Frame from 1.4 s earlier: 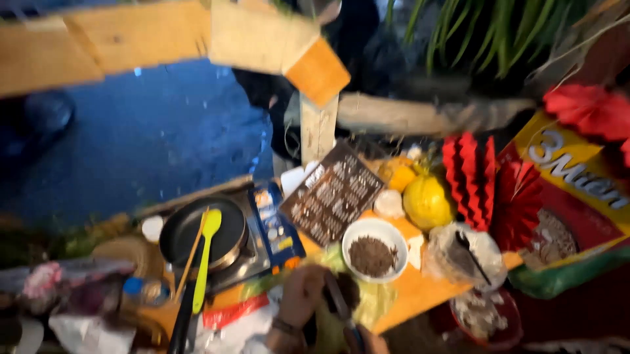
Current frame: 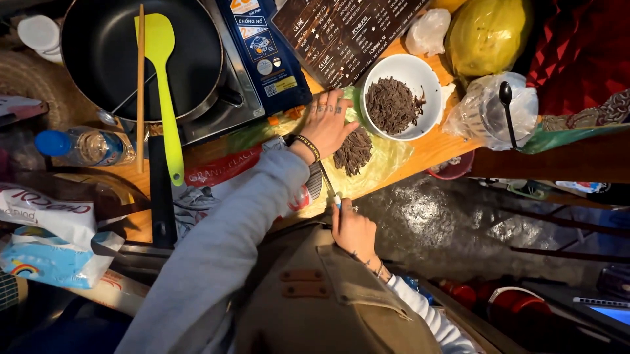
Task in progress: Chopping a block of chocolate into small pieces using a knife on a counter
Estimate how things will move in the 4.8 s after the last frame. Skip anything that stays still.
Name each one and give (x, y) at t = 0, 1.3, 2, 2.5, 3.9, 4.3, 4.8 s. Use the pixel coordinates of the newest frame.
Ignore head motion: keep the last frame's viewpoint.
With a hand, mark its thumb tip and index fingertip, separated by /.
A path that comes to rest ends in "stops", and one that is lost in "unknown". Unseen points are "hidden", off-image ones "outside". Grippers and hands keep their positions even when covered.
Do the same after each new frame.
blue-handled knife: (332, 191) (331, 193) (332, 190) (333, 193) (342, 180) (360, 170) (375, 177)
chocolate block in red and white wrapper: (231, 187) (231, 187) (231, 187) (231, 187) (231, 187) (234, 197) (239, 199)
left hand: (357, 121)/(350, 108) (356, 126)/(347, 113) (356, 128)/(347, 114) (356, 127)/(346, 113) (349, 127)/(344, 112) (279, 159)/(281, 152) (326, 165)/(324, 149)
right hand: (334, 208)/(343, 211) (330, 204)/(342, 207) (330, 202)/(343, 202) (331, 203)/(343, 207) (340, 195)/(349, 194) (362, 197)/(367, 212) (375, 201)/(380, 215)

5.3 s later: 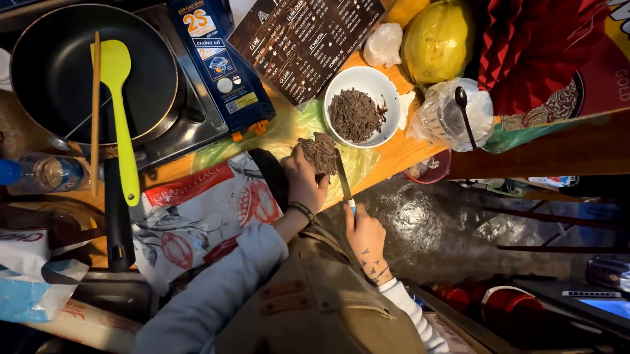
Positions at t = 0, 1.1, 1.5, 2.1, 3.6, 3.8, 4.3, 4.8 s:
blue-handled knife: (345, 187) (339, 188) (346, 179) (389, 139) (346, 184) (349, 183) (346, 183) (338, 185)
pile of chopped chocolate: (319, 153) (321, 154) (325, 148) (362, 115) (324, 167) (326, 164) (322, 157) (322, 159)
left hand: (327, 176)/(298, 148) (321, 159)/(316, 138) (328, 151)/(322, 127) (350, 119)/(360, 96) (315, 159)/(319, 150) (332, 182)/(313, 141) (318, 170)/(305, 141) (322, 168)/(323, 145)
right hand: (345, 208)/(353, 219) (340, 207)/(348, 222) (350, 198)/(357, 216) (390, 166)/(397, 178) (352, 205)/(362, 211) (355, 205)/(362, 211) (351, 203)/(359, 211) (340, 203)/(340, 205)

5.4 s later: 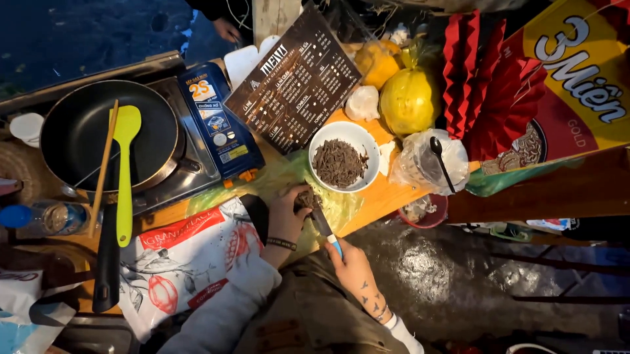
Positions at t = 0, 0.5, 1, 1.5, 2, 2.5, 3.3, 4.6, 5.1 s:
blue-handled knife: (325, 227) (333, 222) (368, 188) (366, 188) (314, 223) (310, 223) (315, 218) (319, 220) (325, 218)
pile of chopped chocolate: (306, 201) (315, 192) (354, 160) (349, 160) (300, 205) stops
left hand: (311, 209)/(309, 188) (316, 201)/(315, 177) (341, 171)/(351, 144) (336, 169)/(353, 150) (262, 188)/(277, 179) (265, 194)/(275, 179) (276, 189)/(287, 180) (290, 185)/(310, 176) (275, 190)/(290, 167)
right hand: (329, 245)/(333, 257) (337, 240)/(342, 254) (367, 211)/(374, 220) (367, 215)/(371, 229) (326, 252)/(330, 258) (313, 252)/(321, 253) (322, 245)/(329, 249) (331, 245)/(341, 248) (334, 238)/(342, 235)

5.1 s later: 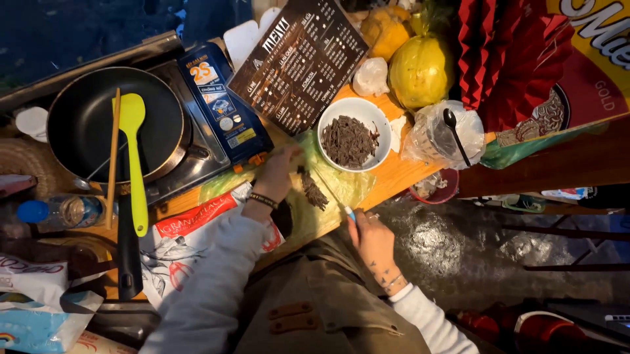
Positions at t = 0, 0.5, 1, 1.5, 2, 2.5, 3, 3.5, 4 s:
blue-handled knife: (337, 199) (316, 184) (328, 191) (338, 200) (334, 211) (339, 214) (380, 171) (384, 160) (349, 205)
pile of chopped chocolate: (313, 190) (313, 190) (313, 190) (313, 192) (315, 192) (318, 191) (361, 140) (352, 144) hidden
left hand: (285, 174)/(299, 149) (284, 172)/(289, 149) (281, 173)/(292, 144) (323, 203)/(305, 175) (323, 199)/(306, 179) (324, 193)/(317, 180) (364, 144)/(359, 129) (343, 153)/(348, 140) (301, 179)/(301, 165)
right hand: (348, 219)/(355, 215) (334, 207)/(326, 191) (344, 219)/(338, 200) (359, 223)/(353, 211) (352, 227)/(347, 214) (356, 224)/(349, 211) (396, 186)/(391, 171) (397, 190)/(396, 173) (367, 225)/(365, 211)

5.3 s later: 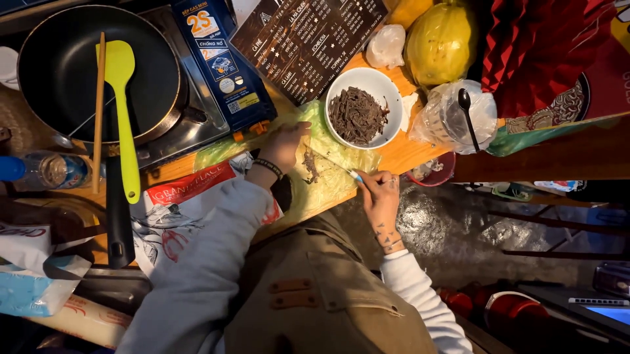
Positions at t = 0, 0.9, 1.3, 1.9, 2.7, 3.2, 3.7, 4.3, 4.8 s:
blue-handled knife: (340, 167) (358, 167) (355, 177) (332, 198) (346, 182) (339, 184) (332, 189) (360, 140) hidden
left hand: (288, 147)/(308, 126) (286, 149)/(308, 128) (288, 150)/(311, 128) (315, 153)/(315, 142) (321, 176)/(300, 159) (344, 189)/(305, 163) (351, 187)/(310, 152) (371, 142)/(347, 100) (349, 110)/(354, 96)
right hand: (359, 181)/(354, 172) (375, 186)/(373, 176) (370, 193)/(368, 186) (350, 211)/(348, 202) (361, 203)/(362, 190) (350, 207)/(353, 193) (343, 211)/(347, 198) (372, 175)/(374, 162) unknown

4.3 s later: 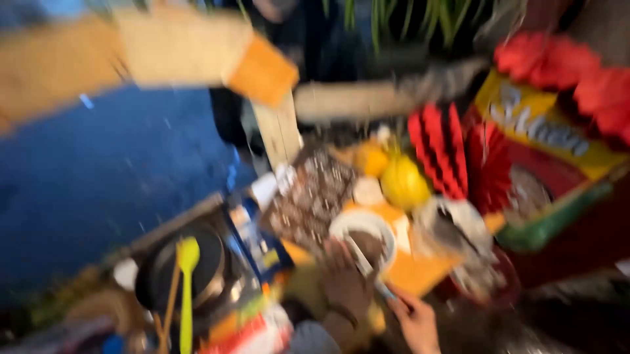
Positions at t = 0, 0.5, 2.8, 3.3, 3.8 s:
blue-handled knife: (370, 272) hidden hidden hidden (399, 270)
left hand: (375, 272)/(342, 244) (353, 249)/(354, 238) (368, 242)/(367, 235) (375, 245)/(359, 226) (360, 245)/(365, 229)

